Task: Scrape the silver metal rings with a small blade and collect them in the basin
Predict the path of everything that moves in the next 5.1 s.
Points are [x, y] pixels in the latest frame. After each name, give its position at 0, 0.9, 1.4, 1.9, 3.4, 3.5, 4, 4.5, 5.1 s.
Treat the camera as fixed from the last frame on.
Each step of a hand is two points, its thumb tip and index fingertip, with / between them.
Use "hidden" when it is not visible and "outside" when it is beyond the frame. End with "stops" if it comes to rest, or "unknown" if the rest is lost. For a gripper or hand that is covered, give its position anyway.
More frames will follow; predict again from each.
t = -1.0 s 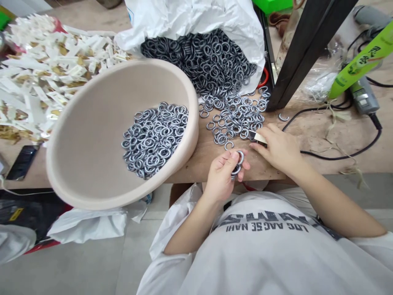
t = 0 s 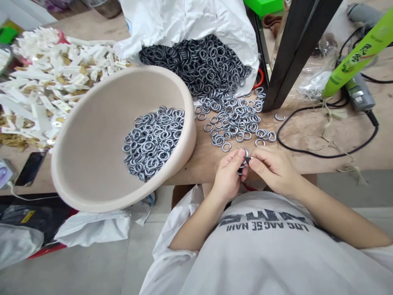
small blade with cream handle: [251, 161] [261, 141] [265, 139] [256, 148] [260, 133] [252, 139] [249, 144] [241, 154] [242, 158]
silver metal ring: [246, 155] [180, 181] hidden hidden hidden hidden hidden hidden hidden
silver metal ring: [226, 147] [226, 147] [235, 150] [247, 153] [239, 164] [235, 159] hidden hidden hidden
silver metal ring: hidden hidden hidden hidden [256, 145] [253, 146] [236, 152] [234, 154] [237, 154]
handful of silver rings: [241, 170] [185, 186] hidden hidden hidden hidden hidden hidden hidden
left hand: [243, 148]/[245, 161] [176, 165]/[177, 149] [232, 156]/[231, 150] [241, 151]/[243, 158] [237, 157]/[242, 173] [233, 154]/[239, 160] [232, 150]/[237, 154] [232, 144]/[232, 160] [234, 148]/[234, 160]
right hand: [249, 160]/[256, 172] [255, 146]/[260, 138] [261, 143]/[259, 139] [242, 153]/[243, 151] [252, 138]/[257, 143] [247, 142]/[248, 137] [236, 146]/[242, 151] [238, 157]/[247, 165] [238, 163]/[253, 171]

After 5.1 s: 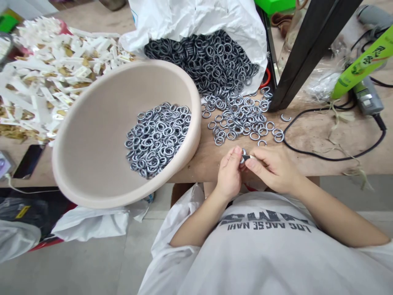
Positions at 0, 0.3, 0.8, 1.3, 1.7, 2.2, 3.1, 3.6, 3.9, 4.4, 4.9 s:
small blade with cream handle: [249, 157] [267, 136] [270, 150] [263, 151] [249, 160] [257, 136] [248, 158] [262, 129] [249, 131] [260, 135] [264, 147]
silver metal ring: [262, 144] [262, 144] [253, 151] [249, 156] [245, 153] [237, 156] hidden hidden hidden hidden hidden
silver metal ring: hidden hidden hidden hidden hidden hidden [242, 152] [240, 157] [228, 159] hidden hidden
silver metal ring: hidden hidden hidden hidden hidden hidden hidden hidden hidden [249, 131] [246, 149]
handful of silver rings: hidden hidden [246, 161] [246, 168] [241, 166] [235, 163] [241, 166] [239, 169] [222, 160] [223, 159] [243, 169]
left hand: [242, 147]/[240, 160] [240, 148]/[241, 165] [244, 144]/[250, 154] [248, 145]/[249, 161] [245, 142]/[244, 159] [236, 146]/[241, 156] [242, 144]/[242, 160] [242, 152]/[245, 165] [224, 146]/[228, 151] [229, 145]/[230, 143] [237, 146]/[246, 156]
right hand: [245, 163]/[259, 172] [259, 143]/[263, 148] [258, 151]/[259, 153] [252, 153]/[253, 150] [248, 165]/[254, 170] [255, 138]/[259, 136] [246, 163]/[258, 170] [256, 133]/[260, 135] [251, 135]/[251, 131] [253, 138]/[257, 140] [252, 145]/[253, 152]

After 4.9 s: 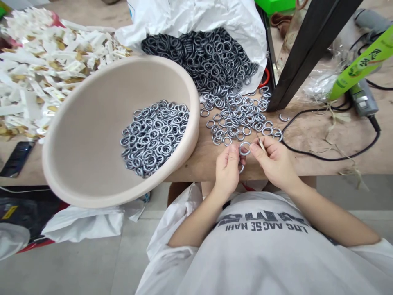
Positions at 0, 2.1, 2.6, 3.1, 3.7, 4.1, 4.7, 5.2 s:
small blade with cream handle: [262, 146] [248, 138] [258, 140] [270, 139] [258, 150] [251, 155] [254, 131] [256, 154]
silver metal ring: [227, 141] [227, 141] [227, 141] [148, 106] [250, 151] [243, 150] [243, 156] hidden
silver metal ring: hidden hidden hidden hidden [248, 130] [248, 130] [248, 130] [245, 150]
handful of silver rings: [241, 168] [221, 163] [194, 152] [145, 133] hidden hidden hidden hidden
left hand: [235, 146]/[245, 155] [225, 146]/[228, 146] [230, 143]/[230, 141] [173, 132]/[162, 111] [249, 148]/[250, 162] [242, 145]/[246, 160] [245, 153]/[249, 160] [243, 146]/[247, 155]
right hand: [250, 144]/[251, 151] [239, 143]/[244, 145] [245, 144]/[247, 148] [257, 139]/[259, 141] [247, 159]/[249, 146] [251, 158]/[254, 164] [248, 136]/[253, 133] [245, 156]/[246, 154]

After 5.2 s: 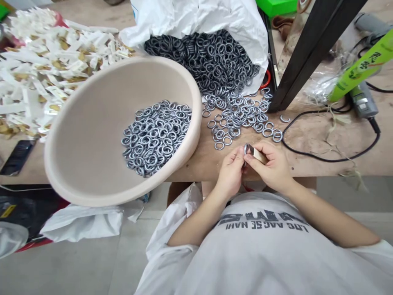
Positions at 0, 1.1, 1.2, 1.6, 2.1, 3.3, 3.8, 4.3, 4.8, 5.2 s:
small blade with cream handle: [257, 154] [251, 159] [251, 160] [264, 129] [252, 128] [246, 157] [256, 139] [250, 144] [252, 143] [257, 151]
silver metal ring: [247, 150] [247, 152] [248, 153] [253, 178] [218, 154] hidden hidden hidden hidden hidden
silver metal ring: hidden hidden hidden hidden [243, 135] [241, 151] [246, 166] [222, 155] hidden hidden
silver metal ring: hidden hidden hidden hidden hidden [248, 148] [248, 148] [247, 146] [245, 156] [242, 156]
left hand: [245, 146]/[249, 155] [247, 148]/[245, 162] [248, 148]/[245, 162] [248, 165]/[246, 181] [220, 143]/[228, 146] [241, 142]/[239, 156] [243, 151]/[242, 167] [221, 144]/[226, 145] [240, 146]/[243, 157] [241, 145]/[243, 159]
right hand: [246, 156]/[247, 154] [252, 162]/[257, 169] [251, 163]/[257, 171] [252, 134]/[257, 145] [246, 131]/[249, 135] [242, 164]/[255, 168] [251, 146]/[258, 154] [249, 146]/[252, 142] [244, 146]/[246, 155] [243, 152]/[240, 148]

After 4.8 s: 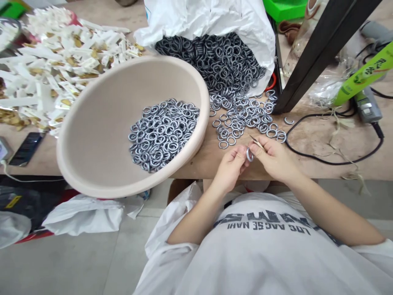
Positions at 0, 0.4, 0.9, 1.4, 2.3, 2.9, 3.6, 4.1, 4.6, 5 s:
small blade with cream handle: [257, 143] [261, 151] [249, 159] [253, 139] [258, 143] [249, 156] [247, 136] [262, 147] [251, 153] [255, 132]
silver metal ring: [249, 155] [247, 155] [242, 154] [233, 160] hidden hidden hidden hidden hidden hidden
silver metal ring: hidden hidden hidden hidden [245, 151] [243, 148] [224, 153] hidden hidden hidden
silver metal ring: hidden hidden hidden hidden hidden hidden hidden [247, 147] [246, 147] [248, 168]
handful of silver rings: hidden hidden hidden hidden hidden [241, 161] [222, 164] [233, 163] [243, 161] [242, 179]
left hand: [245, 144]/[247, 157] [246, 144]/[247, 158] [239, 142]/[242, 157] [230, 148]/[234, 162] [245, 148]/[245, 155] [241, 138]/[241, 154] [223, 142]/[222, 158] [249, 144]/[249, 152] [247, 142]/[245, 153] [245, 158]/[243, 173]
right hand: [249, 145]/[250, 154] [248, 150]/[245, 147] [249, 162]/[253, 168] [248, 142]/[250, 145] [246, 147]/[249, 150] [248, 160]/[251, 165] [245, 140]/[248, 137] [249, 144]/[256, 150] [250, 158]/[258, 165] [248, 136]/[255, 146]

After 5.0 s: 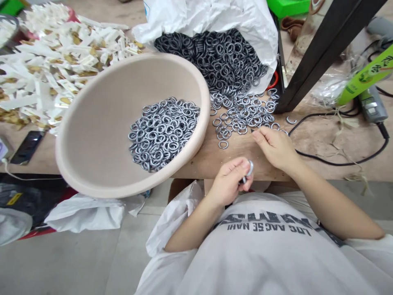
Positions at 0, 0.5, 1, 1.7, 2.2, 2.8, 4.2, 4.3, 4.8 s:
small blade with cream handle: [256, 131] [242, 139] [259, 147] [249, 156] [245, 133] [264, 143] [241, 128] [237, 130] [260, 142]
silver metal ring: hidden hidden [250, 152] [245, 149] [230, 155] hidden hidden hidden hidden
silver metal ring: hidden hidden hidden hidden hidden [250, 147] [238, 160] [230, 156] hidden
handful of silver rings: [243, 179] hidden hidden [243, 164] [228, 166] hidden [233, 172] [225, 168] [245, 163]
left hand: [247, 158]/[244, 174] [219, 151]/[219, 158] [249, 144]/[249, 160] [245, 140]/[243, 155] [228, 147]/[234, 158] [254, 144]/[252, 145] [239, 154]/[245, 154] [229, 151]/[235, 146] [247, 143]/[250, 153]
right hand: [249, 136]/[256, 146] [238, 146]/[239, 147] [250, 149]/[250, 145] [246, 160]/[254, 168] [242, 137]/[247, 133] [253, 142]/[254, 144] [238, 134]/[240, 128] [236, 132]/[236, 128] [248, 142]/[248, 147]

